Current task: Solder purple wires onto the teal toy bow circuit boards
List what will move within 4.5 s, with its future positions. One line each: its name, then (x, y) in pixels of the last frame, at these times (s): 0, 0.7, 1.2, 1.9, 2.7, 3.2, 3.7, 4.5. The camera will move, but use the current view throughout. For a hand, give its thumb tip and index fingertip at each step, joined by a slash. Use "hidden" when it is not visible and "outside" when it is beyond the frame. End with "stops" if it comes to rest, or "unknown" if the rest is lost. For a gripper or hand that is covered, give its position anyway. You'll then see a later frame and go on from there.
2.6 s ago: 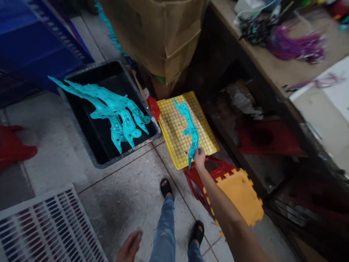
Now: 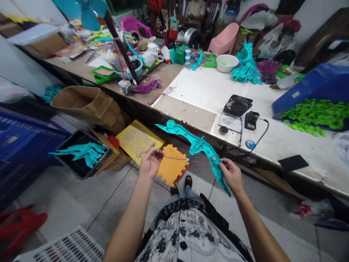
teal toy bow: (198, 145) (203, 148) (203, 150) (198, 148) (189, 146) (184, 146) (177, 146) (167, 145)
purple wire harness with LEDs: (170, 157) (151, 153) (159, 154) (162, 154) (162, 155) (164, 152) (161, 153) (154, 147)
left hand: (155, 148)/(156, 144) (156, 152)/(151, 142) (163, 155)/(158, 143) (168, 155)/(163, 143) (170, 160)/(168, 149) (171, 159)/(171, 150) (163, 154)/(165, 148) (160, 151)/(161, 151)
right hand: (220, 163)/(219, 162) (223, 168)/(224, 165) (221, 170)/(222, 167) (215, 170)/(215, 168) (206, 169)/(206, 168) (201, 170)/(201, 168) (192, 170)/(193, 168) (182, 170)/(181, 169)

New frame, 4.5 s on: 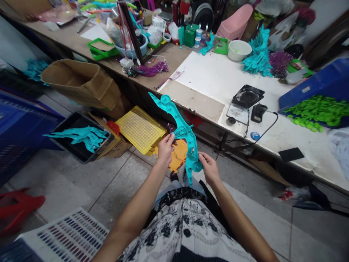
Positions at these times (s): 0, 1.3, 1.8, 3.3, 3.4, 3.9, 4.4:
teal toy bow: (183, 130) (226, 102) (221, 98) (206, 95) stops
purple wire harness with LEDs: (170, 131) (215, 113) (214, 105) (193, 92) stops
left hand: (177, 134)/(176, 136) (220, 114)/(217, 117) (218, 105)/(215, 109) (194, 101)/(194, 102) (194, 101)/(194, 102) stops
right hand: (199, 154)/(195, 154) (230, 108)/(228, 110) (224, 104)/(222, 107) (195, 102)/(195, 101) (195, 101)/(195, 100) (198, 102)/(197, 101) (197, 103)/(196, 102)

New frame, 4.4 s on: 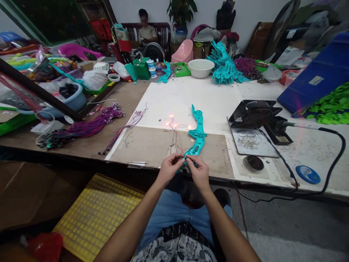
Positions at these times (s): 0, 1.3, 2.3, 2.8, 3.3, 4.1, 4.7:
purple wire harness with LEDs: (176, 141) (172, 137) (174, 137) (171, 135) (174, 140) stops
left hand: (185, 159)/(185, 158) (177, 155)/(176, 153) (166, 155)/(168, 153) (163, 153)/(163, 141) (166, 151)/(162, 143) (170, 151)/(169, 146) (171, 155)/(171, 158)
right hand: (187, 159)/(184, 156) (179, 123)/(176, 124) (195, 118)/(191, 118) (186, 119)/(184, 120) (198, 122)/(195, 119) (169, 158)/(169, 156) (172, 159)/(170, 158)

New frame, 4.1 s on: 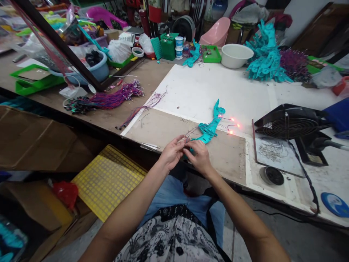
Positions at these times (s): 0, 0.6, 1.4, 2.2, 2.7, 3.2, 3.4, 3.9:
teal toy bow: (208, 130) (208, 130) (207, 130) outside hidden hidden hidden hidden
purple wire harness with LEDs: (194, 130) (195, 131) (190, 131) outside hidden hidden hidden hidden
left hand: (186, 142)/(185, 136) (187, 147)/(185, 149) (179, 152)/(180, 150) unknown
right hand: (183, 148)/(183, 146) (187, 151)/(185, 149) (216, 134)/(208, 122) outside/(346, 143) unknown

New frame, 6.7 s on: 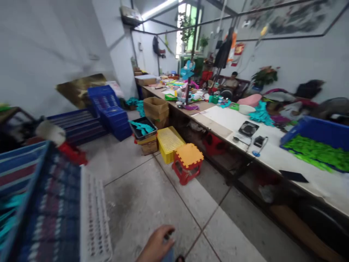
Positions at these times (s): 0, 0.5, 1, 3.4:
small bunch of purple wires: hidden hidden (213, 104) (195, 106)
left hand: (173, 240)/(175, 230) (184, 159)/(184, 160) (215, 153)/(216, 148) (186, 111)/(185, 111)

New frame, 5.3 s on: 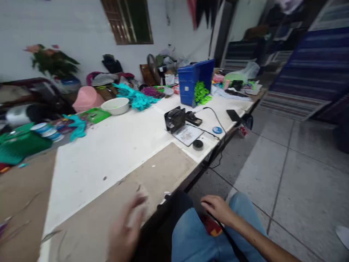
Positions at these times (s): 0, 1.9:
right hand: (202, 203)/(199, 204) (259, 188)/(255, 188)

